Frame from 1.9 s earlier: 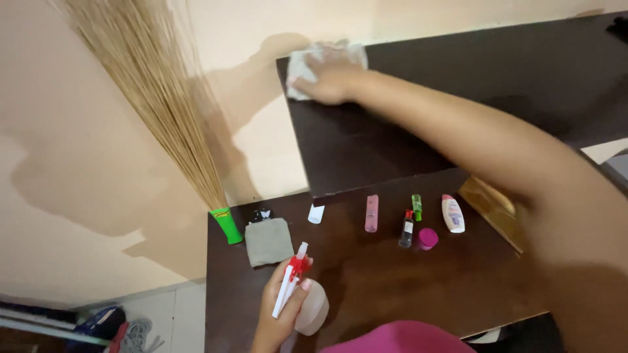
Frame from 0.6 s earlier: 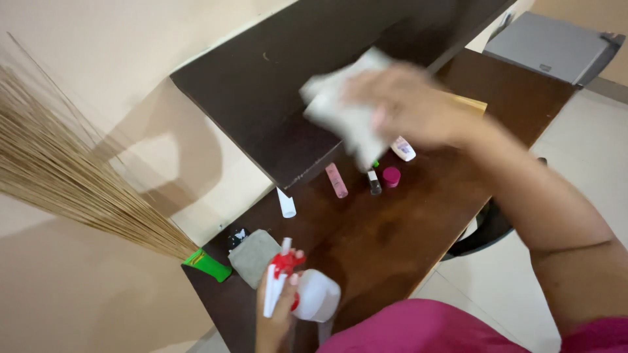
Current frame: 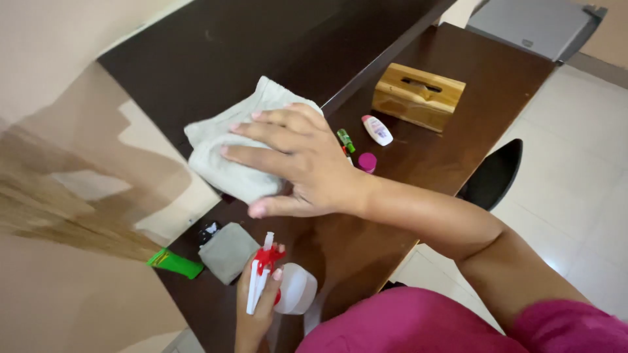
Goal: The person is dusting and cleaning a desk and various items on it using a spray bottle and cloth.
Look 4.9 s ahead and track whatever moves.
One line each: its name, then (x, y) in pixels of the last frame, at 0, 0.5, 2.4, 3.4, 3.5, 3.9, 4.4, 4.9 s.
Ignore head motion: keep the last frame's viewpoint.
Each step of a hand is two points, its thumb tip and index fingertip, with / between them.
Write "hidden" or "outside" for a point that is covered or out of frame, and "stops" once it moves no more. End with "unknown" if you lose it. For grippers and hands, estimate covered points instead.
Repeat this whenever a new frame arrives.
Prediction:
light grey cleaning cloth: (247, 139) (432, 19) outside outside (422, 1) (315, 69) (259, 139) (217, 185)
spray bottle with red and white trigger: (283, 284) (297, 265) (314, 218) (372, 189) (375, 189) (343, 217) (288, 291) (244, 331)
left hand: (278, 272)/(273, 248) (293, 253)/(284, 233) (313, 206)/(305, 195) (373, 177)/(364, 161) (376, 177)/(365, 159) (343, 204)/(329, 187) (287, 276)/(272, 255) (246, 317)/(236, 290)
right hand: (247, 217)/(229, 153) (406, 40)/(407, 20) outside (435, 19)/outside (405, 58)/outside (298, 153)/(278, 67) (250, 216)/(217, 162) (230, 244)/(208, 184)

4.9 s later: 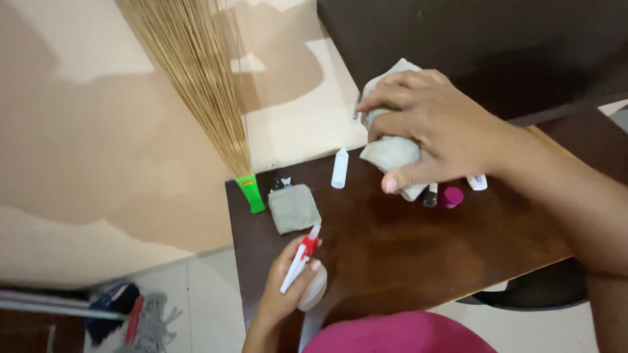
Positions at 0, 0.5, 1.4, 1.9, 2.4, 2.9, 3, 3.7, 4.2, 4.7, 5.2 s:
light grey cleaning cloth: (394, 137) (357, 65) (544, 47) (506, 44) (470, 42) (525, 47) (543, 66) outside (548, 44) (407, 91) (326, 35)
spray bottle with red and white trigger: (308, 277) (281, 278) (310, 265) (329, 262) (346, 260) (363, 238) (376, 227) (382, 227) (367, 241) (339, 253) (300, 265)
left hand: (315, 266)/(314, 240) (284, 267)/(278, 240) (314, 254)/(311, 228) (329, 249)/(321, 226) (347, 245)/(336, 224) (366, 226)/(355, 206) (380, 217)/(368, 196) (386, 217)/(374, 198) (372, 229)/(360, 208) (344, 239)/(336, 218) (303, 250)/(298, 228)
right hand: (383, 188)/(380, 134) (335, 65)/(340, 55) (523, 59)/(528, 24) unknown

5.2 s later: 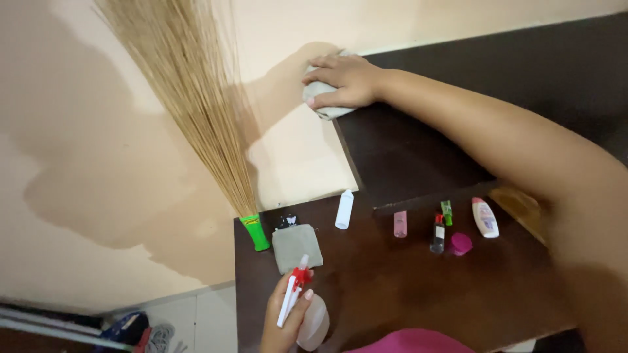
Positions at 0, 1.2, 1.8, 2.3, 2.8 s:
light grey cleaning cloth: (328, 88) (550, 103) (528, 105) (558, 72) (603, 28)
spray bottle with red and white trigger: (306, 310) (357, 270) (399, 264) (443, 249) (466, 240)
left hand: (310, 295)/(304, 270) (362, 257)/(363, 238) (402, 251)/(402, 232) (447, 233)/(441, 219) (470, 231)/(458, 212)
right hand: (315, 107)/(305, 81) (542, 115)/(551, 91) (531, 109)/(533, 83) (528, 93)/(526, 67) (581, 20)/(588, 22)

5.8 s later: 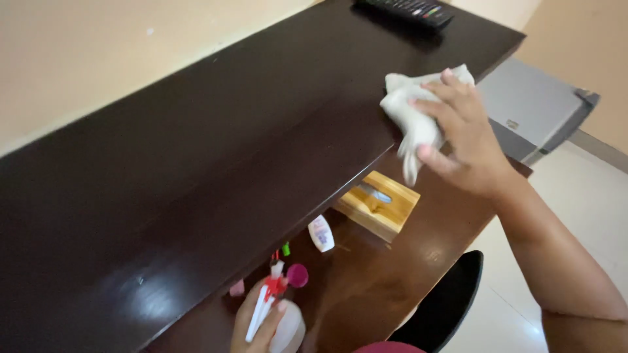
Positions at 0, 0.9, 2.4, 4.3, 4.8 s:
light grey cleaning cloth: (420, 110) (381, 131) (174, 173) outside (134, 273)
spray bottle with red and white trigger: (280, 316) outside hidden outside outside
left hand: (283, 348)/(280, 318) (236, 347)/(232, 317) unknown
right hand: (418, 147)/(417, 106) (376, 121)/(368, 101) (174, 214)/(149, 157) outside (127, 291)/(154, 243)

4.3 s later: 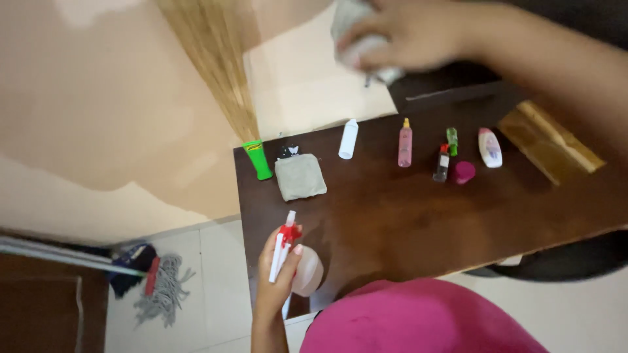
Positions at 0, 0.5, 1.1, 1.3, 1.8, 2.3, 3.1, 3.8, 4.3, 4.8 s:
light grey cleaning cloth: (361, 41) (540, 53) outside outside outside (597, 153) (554, 238) (356, 219) (549, 207) (451, 234)
spray bottle with red and white trigger: (297, 263) (308, 254) (345, 239) (343, 237) (357, 232) (365, 226) (373, 249) (337, 252) (351, 223) (415, 201)
left hand: (298, 249)/(292, 228) (311, 241)/(305, 219) (350, 224)/(345, 203) (350, 222)/(347, 203) (365, 218)/(362, 198) (374, 215)/(368, 193) (405, 234)/(395, 228) (357, 242)/(353, 226) (363, 216)/(357, 196) (424, 197)/(414, 171)
right hand: (355, 60)/(342, 44) (547, 58)/(574, 32) (526, 83)/(560, 40) (556, 75)/(585, 42) (588, 71)/(613, 52) (484, 134)/(496, 128) (576, 227)/(569, 244) (349, 227)/(362, 207) (523, 200)/(549, 196) (442, 244)/(447, 224)

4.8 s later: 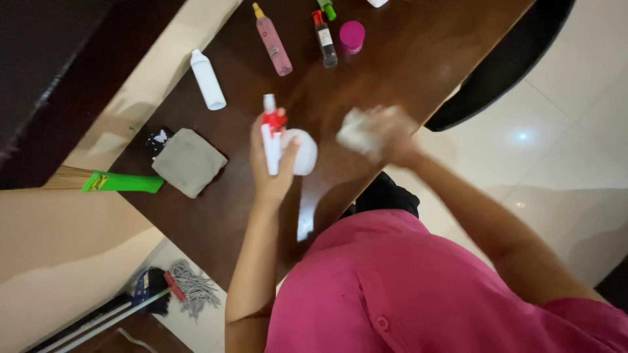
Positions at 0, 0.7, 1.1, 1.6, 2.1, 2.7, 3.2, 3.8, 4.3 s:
light grey cleaning cloth: (371, 131) (387, 109) (383, 122) (436, 57) (411, 91) (427, 110) (527, 5) (534, 0) (506, 47)
spray bottle with red and white trigger: (289, 145) (282, 190) stops
slim white bottle: (207, 80) (222, 97) (228, 102) (237, 112) (346, 155) (404, 126) (448, 77) (497, 100) (478, 79)
left hand: (292, 138)/(267, 113) (242, 100)/(219, 83) (233, 79)/(229, 78) (238, 138)/(231, 101) (361, 183)/(344, 149) (413, 130)/(402, 125) (456, 75)/(452, 73) (489, 77)/(485, 60) (461, 74)/(472, 64)
right hand: (367, 146)/(362, 123) (378, 118)/(375, 100) (378, 136)/(379, 116) (412, 62)/(427, 37) (407, 108)/(400, 95) (427, 119)/(424, 105) outside (537, 33)/outside (498, 71)/(518, 18)

